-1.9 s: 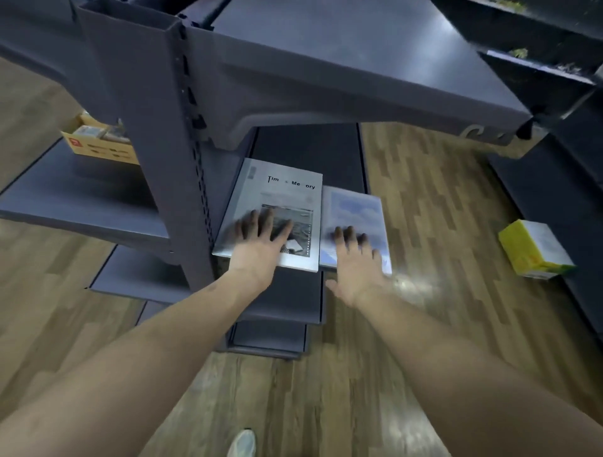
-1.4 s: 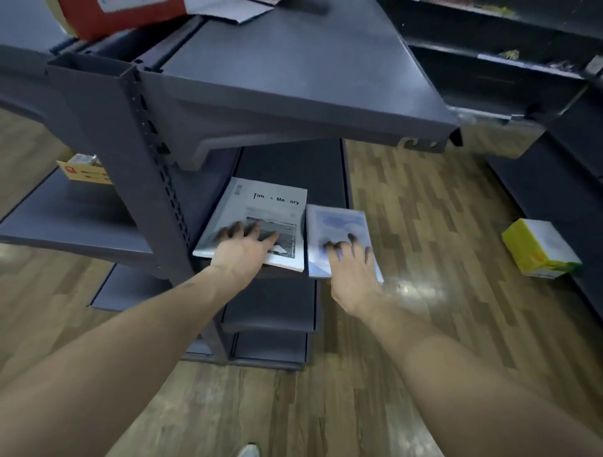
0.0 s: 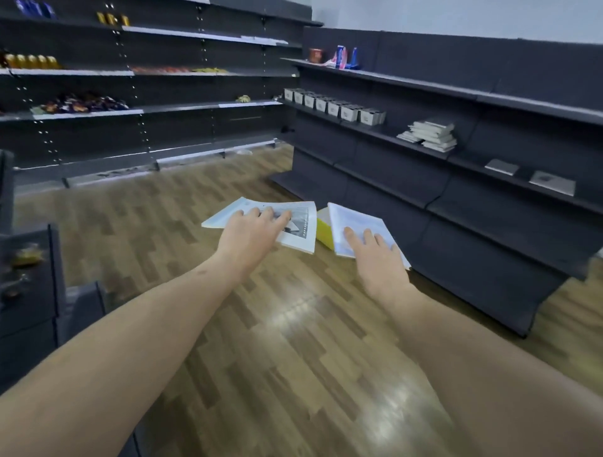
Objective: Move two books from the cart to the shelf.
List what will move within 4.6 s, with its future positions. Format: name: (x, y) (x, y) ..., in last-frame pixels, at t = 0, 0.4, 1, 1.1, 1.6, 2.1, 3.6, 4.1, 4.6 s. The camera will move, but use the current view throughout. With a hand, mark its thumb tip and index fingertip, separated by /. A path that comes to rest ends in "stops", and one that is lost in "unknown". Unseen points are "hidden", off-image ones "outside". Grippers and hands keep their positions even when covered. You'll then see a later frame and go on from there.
Tim Memory book with large landscape photo: (267, 222) (317, 180) (401, 159) (411, 153) (427, 149) (432, 127) stops
small blue cloud-cover notebook: (364, 234) (392, 195) (464, 166) (473, 160) (477, 150) (468, 128) (450, 117) (441, 118) (454, 118)
left hand: (260, 240)/(282, 209) (305, 188)/(328, 168) (389, 158)/(407, 154) (399, 154)/(418, 148) (413, 152)/(431, 142) (420, 125)/(438, 120) (436, 128)/(442, 114) (429, 124)/(434, 120) (445, 130)/(451, 122)
right hand: (375, 264)/(350, 228) (401, 219)/(384, 195) (466, 183)/(456, 163) (474, 177)/(464, 157) (479, 163)/(470, 150) (469, 140)/(462, 131) (449, 125)/(447, 120) (444, 129)/(454, 124) (447, 127)/(458, 125)

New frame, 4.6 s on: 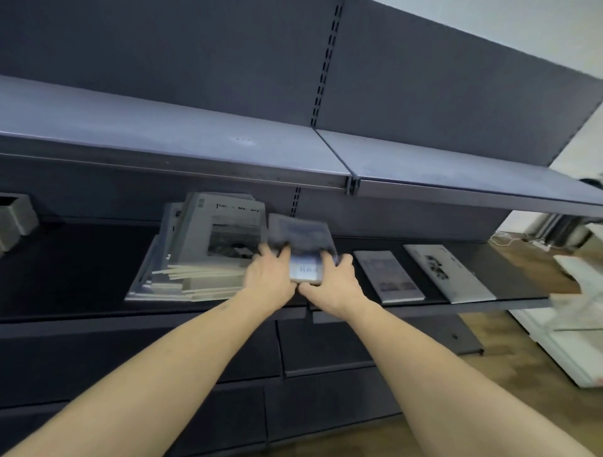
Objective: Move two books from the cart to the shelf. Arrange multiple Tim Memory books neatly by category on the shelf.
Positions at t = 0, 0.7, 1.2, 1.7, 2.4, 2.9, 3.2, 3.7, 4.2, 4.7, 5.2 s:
small blue cloud-cover notebook: (302, 247) (388, 270) (415, 283) (404, 282) (392, 273) stops
left hand: (290, 279)/(286, 242) (377, 295)/(376, 261) (404, 316)/(400, 283) (391, 306)/(392, 279) (397, 301)/(387, 276) (392, 300)/(382, 278) (397, 297)/(388, 274) (355, 270)/(347, 250) (295, 261)/(292, 242) (235, 253)/(214, 247) (246, 251)/(195, 233)
right hand: (303, 284)/(317, 257) (404, 296)/(413, 270) (435, 310)/(432, 289) (424, 306)/(425, 290) (407, 295)/(411, 275) (407, 295)/(409, 274) (408, 297)/(410, 275) (373, 283)/(372, 257) (303, 261)/(299, 236) (261, 251)/(255, 237) (252, 250)/(254, 232)

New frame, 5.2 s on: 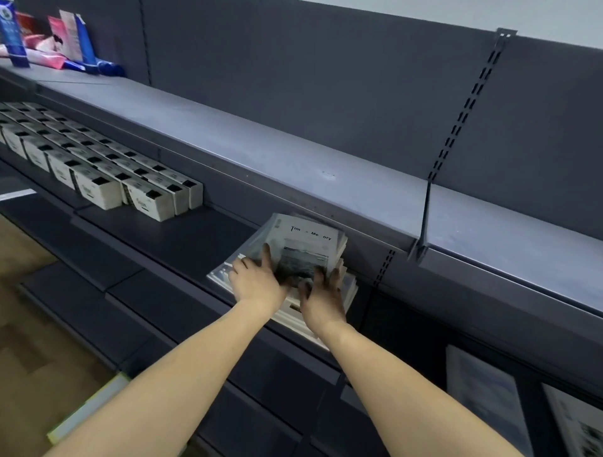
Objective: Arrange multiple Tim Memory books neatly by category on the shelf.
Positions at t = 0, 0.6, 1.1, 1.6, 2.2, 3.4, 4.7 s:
Tim Memory book with large landscape photo: (297, 254) (346, 281) (432, 322) (499, 377) (554, 436) (541, 436) (571, 423)
left hand: (295, 278)/(261, 243) (334, 303)/(313, 268) (437, 346)/(414, 315) (550, 420)/(519, 388) outside outside (454, 399)/(433, 364)
right hand: (301, 280)/(315, 264) (359, 309)/(379, 295) (475, 366)/(497, 355) outside outside outside (489, 413)/(492, 382)

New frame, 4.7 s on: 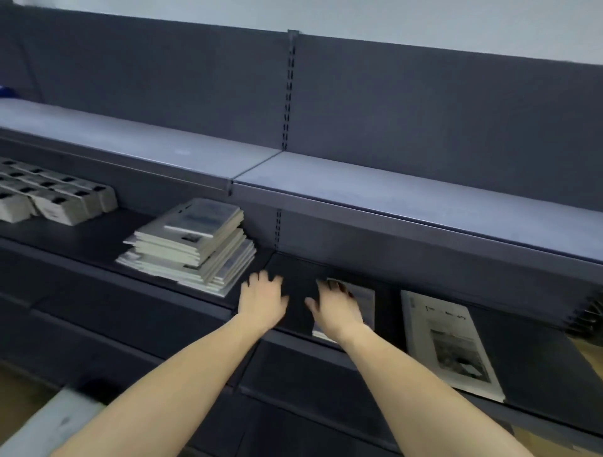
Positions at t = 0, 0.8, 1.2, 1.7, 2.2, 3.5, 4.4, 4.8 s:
small blue cloud-cover notebook: (203, 217) (203, 217) (203, 217) (201, 220) (212, 244) (337, 302) (344, 308) (343, 305)
left hand: (287, 294)/(278, 277) (170, 267)/(162, 249) (178, 231)/(166, 211) (177, 231)/(169, 224) (184, 252)/(178, 241) (328, 310)/(315, 295) (332, 342)/(327, 311) (329, 338)/(326, 306)
right hand: (308, 297)/(318, 280) (188, 268)/(202, 249) (188, 231)/(199, 214) (190, 230)/(200, 235) (210, 257)/(232, 244) (350, 319)/(364, 307) (335, 339)/(364, 319) (329, 335)/(362, 307)

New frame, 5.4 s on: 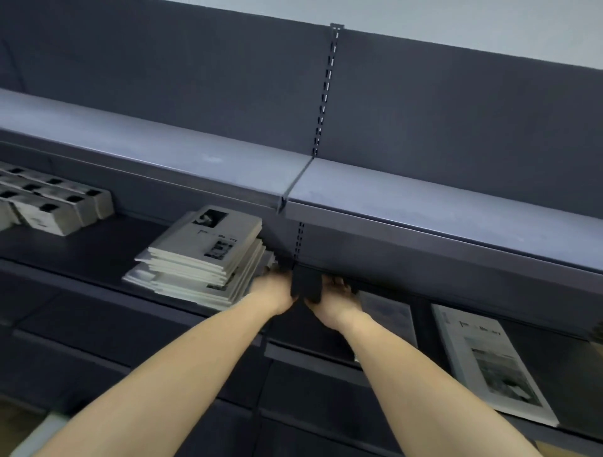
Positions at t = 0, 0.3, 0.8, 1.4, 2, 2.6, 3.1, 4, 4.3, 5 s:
Tim Memory book with two dark photos: (207, 236) (207, 236) (207, 236) (211, 235) (226, 256) (293, 278) (367, 297) (468, 346) (469, 350) (463, 353)
left hand: (297, 290)/(291, 277) (239, 275)/(233, 256) (181, 264)/(170, 248) (191, 244)/(178, 237) (218, 284)/(185, 262) (280, 292)/(265, 284) (369, 319)/(341, 295) (515, 373)/(466, 350) (519, 398)/(470, 366) (482, 404)/(463, 358)
right hand: (305, 296)/(321, 274) (249, 283)/(261, 265) (196, 266)/(214, 250) (205, 248)/(218, 242) (237, 269)/(253, 261) (283, 302)/(307, 288) (375, 325)/(395, 312) (513, 380)/(519, 367) (514, 382)/(522, 371) (515, 378)/(516, 377)

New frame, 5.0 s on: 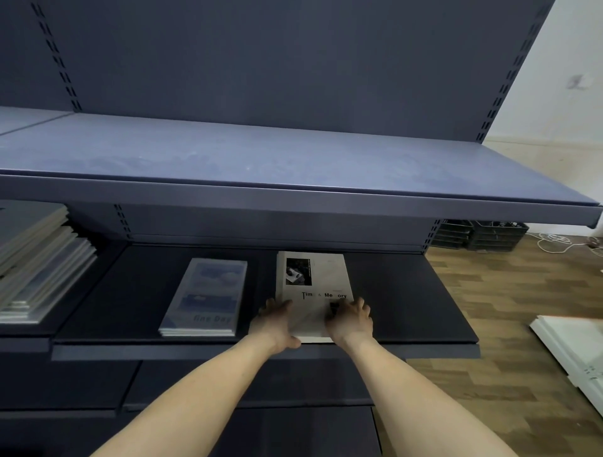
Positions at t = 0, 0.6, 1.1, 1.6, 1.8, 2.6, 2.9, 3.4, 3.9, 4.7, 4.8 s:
Tim Memory book with two dark photos: (314, 295) (325, 288) stops
Tim Memory book with stamp logo and small photo: (17, 224) (17, 224) (17, 224) (17, 224) (17, 224) (17, 224) (10, 236) (6, 263) (73, 266) (232, 271) (247, 273)
left hand: (299, 343)/(291, 302) (243, 314)/(228, 291) (109, 311)/(86, 290) outside outside outside outside outside outside (171, 294)/(162, 280) (197, 295)/(186, 284)
right hand: (332, 310)/(341, 307) (259, 304)/(269, 290) (132, 306)/(152, 283) outside outside outside outside outside outside/(42, 265) (211, 295)/(246, 272) (236, 300)/(265, 278)

